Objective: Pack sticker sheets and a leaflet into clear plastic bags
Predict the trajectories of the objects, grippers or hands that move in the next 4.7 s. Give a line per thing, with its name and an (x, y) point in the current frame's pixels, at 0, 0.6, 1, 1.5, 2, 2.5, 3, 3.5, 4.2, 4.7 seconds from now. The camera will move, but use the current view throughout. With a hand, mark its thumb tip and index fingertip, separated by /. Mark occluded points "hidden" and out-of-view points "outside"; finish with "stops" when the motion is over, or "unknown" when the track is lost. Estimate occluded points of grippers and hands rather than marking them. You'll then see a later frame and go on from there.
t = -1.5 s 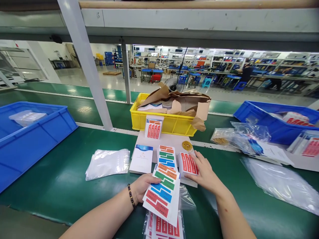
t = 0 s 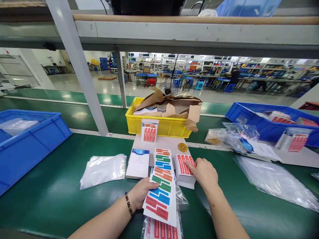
multicolour sticker sheet with leaflet: (160, 196) (159, 187) (160, 199) (161, 200) (161, 203) (182, 165) (177, 165) (172, 177) (177, 177) (176, 180)
red sticker sheet: (185, 165) (182, 162) (157, 180) (158, 184) (159, 187) (181, 163) (174, 164) (169, 178) (175, 177) (174, 180)
clear plastic bag: (179, 204) (179, 204) (179, 204) (179, 204) (179, 204) (161, 207) (163, 215) (162, 216) (162, 219) (162, 220)
left hand: (161, 186)/(165, 183) (153, 166)/(166, 171) (160, 180)/(162, 174) (161, 180)/(163, 177) (163, 185)/(165, 179) (160, 212)/(161, 208) (162, 197)/(166, 202) (161, 189)/(162, 188) (161, 194)/(164, 197) (163, 196)/(163, 198)
right hand: (188, 161)/(195, 167) (190, 167)/(187, 165) (166, 182)/(162, 184) (171, 176)/(170, 180) (170, 175)/(169, 170) (192, 160)/(194, 161) (186, 161)/(187, 161) (179, 168)/(180, 164) (185, 167)/(184, 160) (183, 170)/(182, 162)

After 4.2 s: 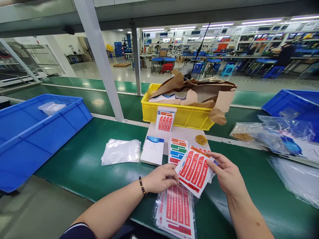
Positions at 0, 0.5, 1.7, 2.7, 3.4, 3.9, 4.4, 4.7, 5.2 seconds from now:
multicolour sticker sheet with leaflet: (195, 170) (194, 172) (203, 159) (194, 171) hidden hidden hidden hidden hidden
red sticker sheet: (193, 170) (192, 172) (199, 161) (192, 171) (172, 203) (177, 201) (175, 202) (175, 203) (176, 196)
clear plastic bag: (177, 206) (177, 207) (178, 206) (172, 205) (172, 201) (178, 200) (175, 200) (175, 201) (176, 196)
left hand: (177, 183)/(180, 186) (179, 186)/(179, 187) (180, 189)/(177, 188) (179, 183)/(180, 184) (177, 172)/(178, 173) (177, 172)/(175, 174) (177, 173)/(176, 175) (178, 175)/(178, 178) outside/(203, 203)
right hand: (206, 161)/(205, 154) (204, 164)/(202, 156) (218, 156)/(218, 150) (204, 160)/(201, 155) (185, 185)/(180, 185) (185, 175)/(184, 176) (181, 173)/(183, 179) (179, 174)/(180, 180) (193, 165)/(190, 166)

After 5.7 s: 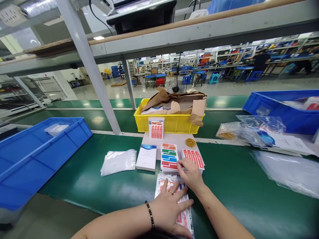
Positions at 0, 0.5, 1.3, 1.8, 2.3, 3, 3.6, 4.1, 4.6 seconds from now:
red sticker sheet: (173, 199) (173, 199) (168, 198) (166, 201) (162, 199) (166, 190) (158, 129) stops
clear plastic bag: (173, 199) (173, 199) (169, 197) (167, 199) (163, 194) (167, 186) (158, 127) stops
stack of bagged sticker sets: (174, 204) (174, 204) (168, 210) (167, 210) (159, 203) (167, 188) (158, 126) stops
left hand: outside/(196, 199) (145, 198)/(147, 184) (147, 206)/(149, 189) (145, 206)/(147, 189) (148, 215)/(149, 192) (155, 185)/(159, 178) (150, 121)/(151, 118) (153, 121)/(150, 118) (141, 120)/(142, 118)
right hand: (178, 164)/(176, 166) (194, 199)/(193, 187) (174, 204)/(170, 191) (173, 201)/(170, 197) (168, 211)/(167, 196) (171, 197)/(171, 187) (162, 131)/(163, 132) (160, 130)/(163, 126) (162, 127)/(165, 121)

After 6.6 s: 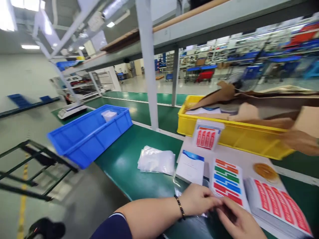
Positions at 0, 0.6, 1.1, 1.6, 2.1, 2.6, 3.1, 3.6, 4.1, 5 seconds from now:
clear plastic bag: (192, 199) (211, 205) (218, 238) outside outside stops
white and blue leaflet: (190, 167) (190, 167) (190, 167) (190, 167) (225, 210) (227, 222) (230, 234) (227, 226) (223, 221) (222, 220)
multicolour sticker sheet: (228, 182) (228, 182) (228, 182) (228, 182) (228, 182) (229, 180) (267, 200) (229, 223) (226, 219) (225, 219)
left hand: (220, 202)/(217, 208) (216, 199)/(211, 207) (224, 223)/(224, 217) outside (209, 188)/(228, 197) unknown
right hand: (219, 212)/(219, 212) (222, 206)/(221, 199) (245, 233)/outside (197, 186)/(192, 174) (260, 225)/(239, 206) (237, 176)/(237, 168) (278, 183)/(274, 189) (271, 206)/(265, 205) (269, 208)/(279, 202) (296, 210)/(308, 223)

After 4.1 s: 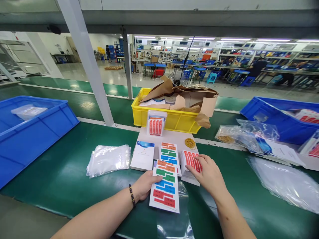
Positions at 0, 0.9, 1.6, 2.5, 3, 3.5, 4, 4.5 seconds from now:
clear plastic bag: (175, 216) (175, 216) (175, 216) (175, 216) (175, 216) (175, 216) (158, 211) (159, 210)
multicolour sticker sheet: (165, 186) (164, 186) (163, 183) (164, 184) (161, 195) (163, 163) (189, 154) (185, 159)
red sticker sheet: (193, 161) (194, 160) (195, 165) (194, 164) (162, 176) (160, 179) (179, 164) (175, 172)
left hand: (164, 178)/(168, 174) (164, 178)/(167, 175) (163, 177)/(166, 173) (163, 177)/(167, 173) (155, 162)/(167, 166) (162, 173)/(166, 170) (166, 189)/(168, 188) (165, 184)/(166, 185)
right hand: (189, 165)/(193, 159) (199, 160)/(204, 165) (200, 166)/(202, 164) (194, 172)/(193, 170) (172, 189)/(162, 184) (166, 196)/(161, 186) (188, 162)/(187, 158) (185, 165)/(184, 159)

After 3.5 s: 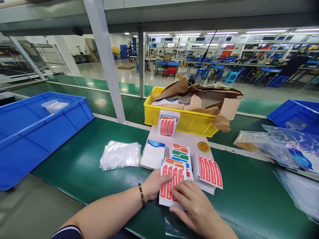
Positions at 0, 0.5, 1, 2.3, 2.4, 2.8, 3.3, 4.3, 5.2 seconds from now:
clear plastic bag: (177, 224) (172, 217) (172, 216) (173, 214) (173, 213) (172, 219) (175, 214) stops
multicolour sticker sheet: (175, 166) (206, 160) (200, 165) (177, 196) (177, 196) (175, 199) hidden hidden (180, 200)
red sticker sheet: (172, 183) (193, 169) (188, 177) (171, 216) (171, 216) (170, 222) (175, 223) stops
left hand: (175, 176)/(179, 173) (177, 193)/(179, 193) (176, 188)/(177, 189) (175, 182)/(173, 183) (175, 182)/(173, 184) (177, 187)/(176, 189) (184, 224)/(194, 201) outside/(202, 219) (134, 157)/(134, 162)
right hand: (177, 201)/(172, 189) (204, 169)/(203, 164) (201, 172)/(199, 165) (184, 188)/(180, 180) (182, 187)/(181, 185) (179, 186)/(180, 193) (195, 175)/(192, 172) (191, 178)/(187, 177) (191, 183)/(186, 184)

